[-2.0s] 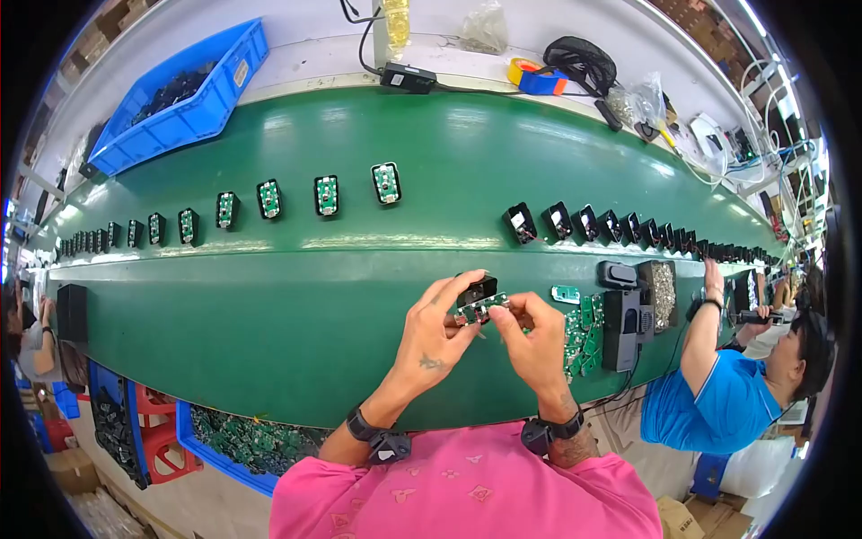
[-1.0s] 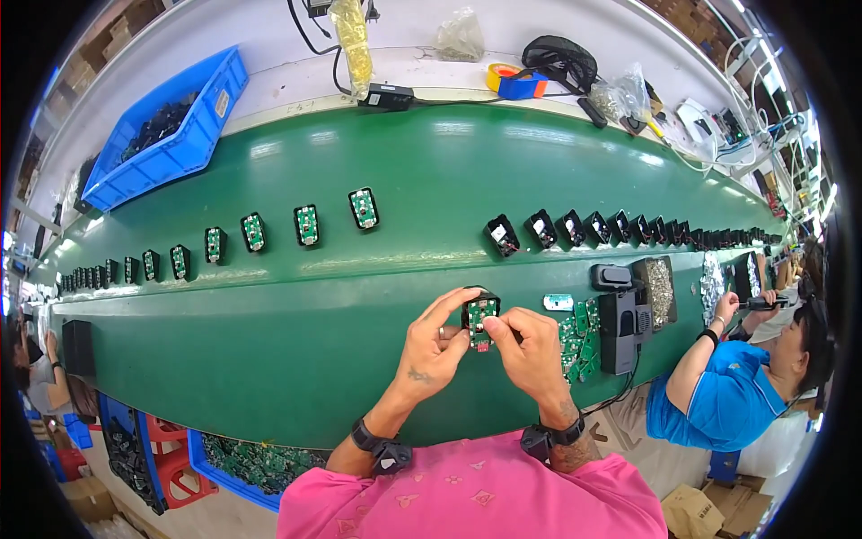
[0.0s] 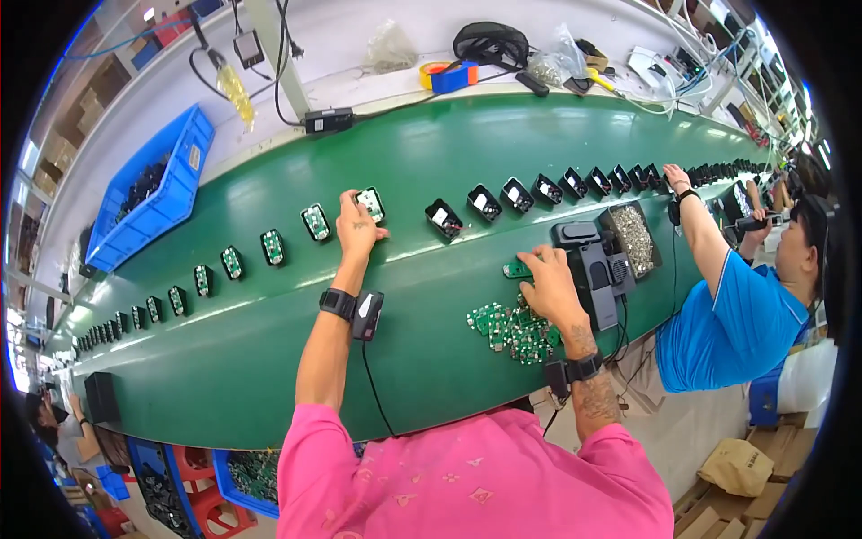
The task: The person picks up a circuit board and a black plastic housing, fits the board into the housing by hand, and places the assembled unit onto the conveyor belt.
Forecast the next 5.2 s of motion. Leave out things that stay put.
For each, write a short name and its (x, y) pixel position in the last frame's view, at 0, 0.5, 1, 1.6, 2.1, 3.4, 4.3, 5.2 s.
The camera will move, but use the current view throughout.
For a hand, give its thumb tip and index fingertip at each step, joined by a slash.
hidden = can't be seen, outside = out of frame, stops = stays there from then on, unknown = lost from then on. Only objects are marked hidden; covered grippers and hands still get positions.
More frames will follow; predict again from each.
black plastic housing: (443, 218) (441, 215) (452, 279) (457, 278) (467, 282) (469, 264) (471, 271) (477, 274)
green circuit board: (519, 269) (514, 263) (474, 305) (474, 290) (464, 299) (477, 281) (480, 283) (499, 281)
left hand: (364, 199)/(359, 190) (457, 232)/(439, 201) (462, 308)/(466, 291) (461, 309)/(467, 296) (475, 310)/(458, 265) (467, 294)/(459, 251) (467, 299)/(469, 262) (475, 298)/(470, 252)
right hand: (527, 280)/(525, 257) (529, 262)/(523, 265) (486, 288)/(475, 297) (488, 276)/(480, 286) (480, 291)/(487, 283) (491, 294)/(495, 292) (487, 297)/(489, 294) (503, 278)/(504, 297)

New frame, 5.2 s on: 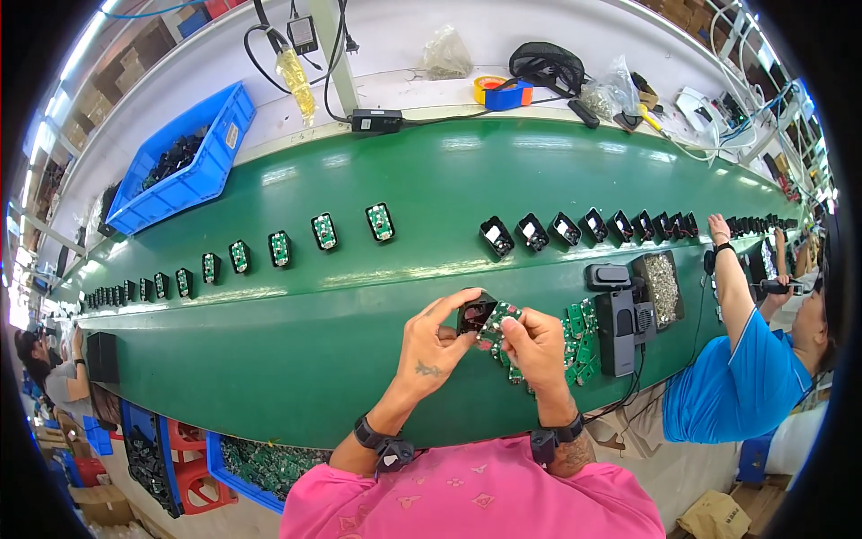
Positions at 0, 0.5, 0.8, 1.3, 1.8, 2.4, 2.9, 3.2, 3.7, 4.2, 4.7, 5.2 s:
black plastic housing: (475, 315) (490, 308) (488, 317) (484, 317) (436, 229) (421, 215) stops
green circuit board: (498, 325) (491, 323) (488, 321) (484, 318) (433, 227) (421, 214) stops
black plastic housing: (496, 236) (496, 236) (496, 236) (496, 236) (496, 236) (495, 236) (492, 293) (496, 304) (503, 307) (508, 310) (524, 296) (516, 298)
green circuit board: hidden hidden hidden hidden hidden (526, 327) (520, 317) (492, 313) (500, 316) (500, 319) (514, 316) (508, 315)
left hand: (472, 336)/(474, 289) (469, 327)/(481, 280) (475, 323)/(480, 288) (473, 318)/(477, 294) (427, 224)/(428, 213) (503, 259)/(486, 211) (489, 304)/(500, 291) (484, 322)/(506, 300) (498, 325)/(492, 283) (503, 323)/(494, 283) (503, 324)/(510, 274) (499, 324)/(504, 279)
right hand: (504, 320)/(502, 339) (496, 322)/(504, 338) (497, 319)/(507, 334) (492, 317)/(489, 288) (527, 297)/(530, 275) (528, 332)/(540, 315) (541, 305)/(539, 310) (513, 304)/(514, 309) (512, 314)/(520, 308) (510, 329)/(507, 320) (522, 329)/(526, 326) (515, 326)/(517, 326)

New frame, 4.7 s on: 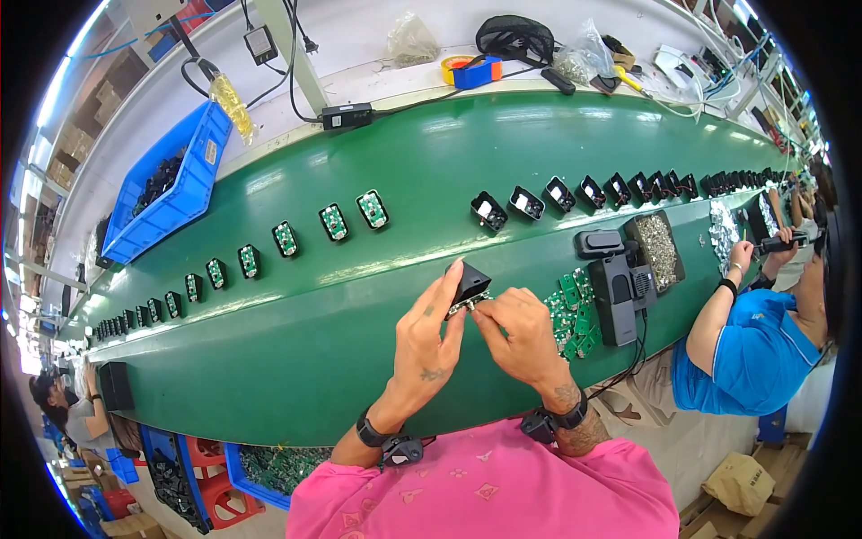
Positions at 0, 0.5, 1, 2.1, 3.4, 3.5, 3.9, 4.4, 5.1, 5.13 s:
black plastic housing: (467, 282) (467, 284) (469, 285) (490, 284) (493, 276) (498, 277) (438, 213) (424, 198) stops
green circuit board: (470, 302) (470, 301) (470, 301) (489, 285) (492, 277) (498, 281) (433, 213) (424, 196) stops
black plastic housing: (489, 212) (489, 212) (489, 212) (489, 212) (489, 212) (489, 212) (489, 212) (489, 212) (493, 277) (495, 277)
green circuit board: hidden hidden hidden hidden hidden hidden (523, 304) (525, 298) (561, 275) (561, 276)
left hand: (459, 310)/(457, 259) (459, 310)/(456, 264) (471, 315)/(471, 262) (476, 288)/(475, 262) (479, 275)/(476, 254) (481, 280)/(477, 259) (420, 208)/(422, 200) (484, 243)/(461, 193) (481, 280)/(494, 257) (484, 281)/(498, 259)
right hand: (480, 314)/(484, 311) (476, 311)/(480, 310) (484, 301)/(483, 301) (493, 283)/(491, 269) (496, 278)/(492, 244) (497, 280)/(492, 247) (521, 261)/(523, 239) (527, 312)/(532, 294) (552, 281)/(540, 274) (553, 281)/(540, 274)

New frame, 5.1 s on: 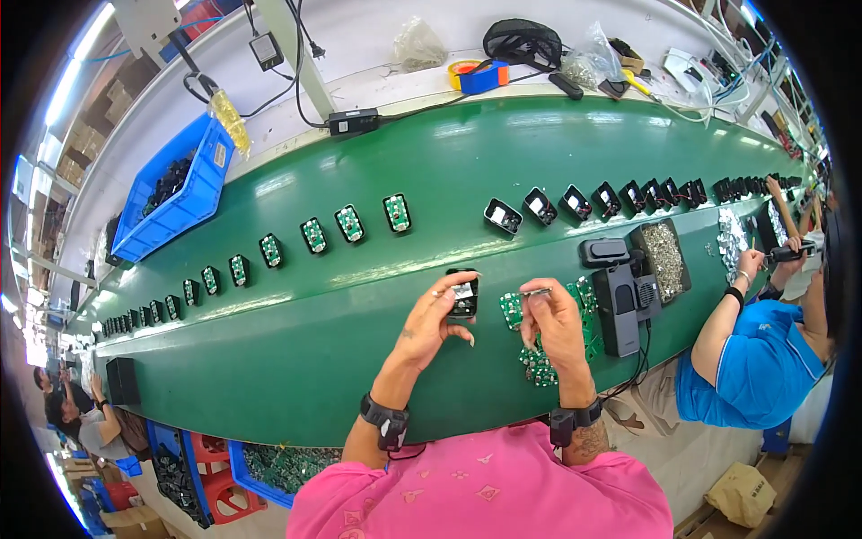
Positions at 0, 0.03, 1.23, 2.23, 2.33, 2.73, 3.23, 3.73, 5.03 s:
black plastic housing: (462, 294) (465, 294) (492, 298) (504, 297) (496, 289) (496, 285) (499, 291) (489, 286) (505, 286)
green circuit board: (535, 292) (535, 294) (494, 309) (501, 311) (495, 306) (500, 302) (504, 307) (493, 300) (510, 299)
left hand: (453, 296)/(469, 272) (456, 297)/(473, 274) (492, 321)/(484, 274) (505, 317)/(498, 276) (500, 312)/(487, 270) (493, 314)/(491, 271) (494, 321)/(500, 276) (492, 312)/(486, 268) (493, 307)/(490, 263)
right hand: (529, 298)/(517, 290) (529, 297)/(518, 290) (499, 319)/(503, 301) (512, 303)/(514, 298) (515, 302)/(519, 298) (506, 318)/(511, 319) (511, 321)/(517, 323) (512, 305)/(520, 305) (516, 299)/(524, 312)

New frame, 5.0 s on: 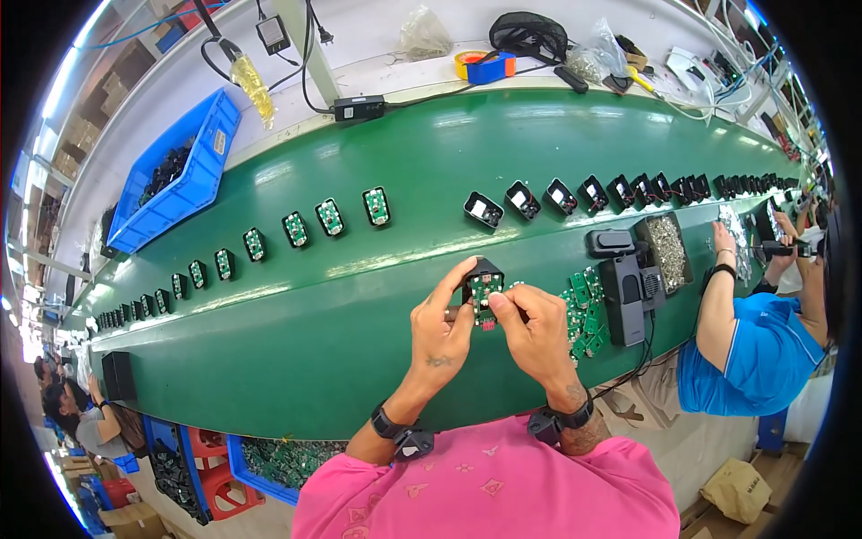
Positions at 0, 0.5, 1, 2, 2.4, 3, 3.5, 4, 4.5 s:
black plastic housing: (482, 283) (485, 288) (454, 242) (422, 202) stops
green circuit board: (486, 296) (485, 292) (450, 242) (422, 200) stops
black plastic housing: (483, 209) (483, 209) (483, 209) (454, 257) (477, 287) (484, 289) (493, 285) stops
green circuit board: hidden hidden hidden (536, 293) (518, 302) (512, 290) (497, 300) (512, 278) (517, 306)
left hand: (470, 304)/(468, 259) (476, 293)/(476, 269) (438, 235)/(437, 219) (459, 248)/(455, 235) (490, 301)/(480, 265) (492, 303)/(495, 282) (491, 297)/(501, 269) (497, 301)/(506, 274) (500, 306)/(513, 269)
right hand: (494, 297)/(503, 310) (492, 294)/(493, 260) (508, 260)/(507, 242) (533, 306)/(536, 278) (516, 305)/(523, 282) (529, 281)/(525, 272) (509, 295)/(514, 289) (528, 282)/(527, 285) (537, 295)/(535, 293)

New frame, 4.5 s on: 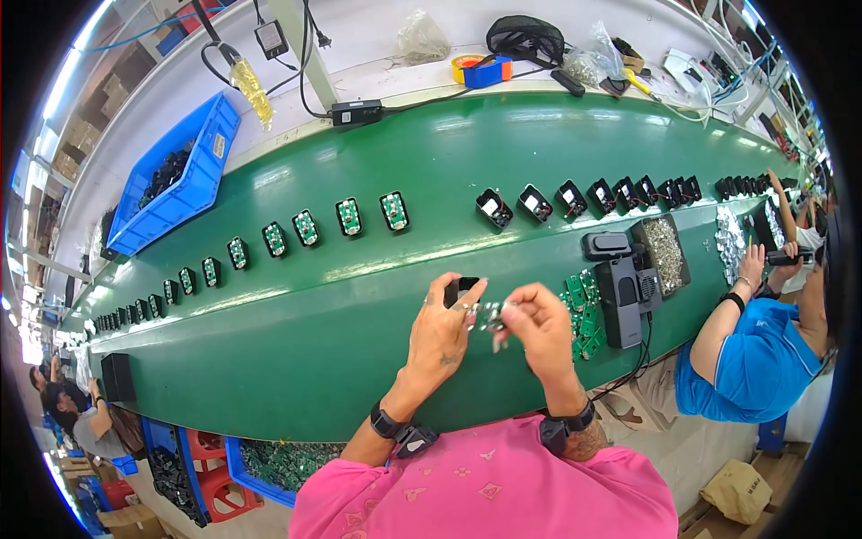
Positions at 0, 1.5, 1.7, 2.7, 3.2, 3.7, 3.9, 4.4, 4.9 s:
black plastic housing: (463, 292) (495, 286) (493, 276) (504, 278) (502, 283) (509, 290) (510, 292) (504, 281) (502, 278)
green circuit board: (485, 317) (493, 302) (494, 295) (503, 301) (494, 298) (503, 302) (499, 320) (501, 295) (498, 283)
left hand: (472, 316)/(484, 278) (492, 306)/(486, 264) (485, 302)/(476, 255) (493, 312)/(501, 269) (493, 308)/(484, 264) (490, 315)/(495, 273) (487, 310)/(494, 274) (486, 303)/(490, 260) (489, 281)/(491, 260)
right hand: (506, 306)/(505, 303) (508, 310)/(508, 306) (516, 305)/(518, 302) (510, 311)/(515, 313) (509, 298)/(517, 299) (513, 300)/(511, 303) (499, 304)/(504, 321) (510, 299)/(519, 310) (510, 286)/(507, 255)

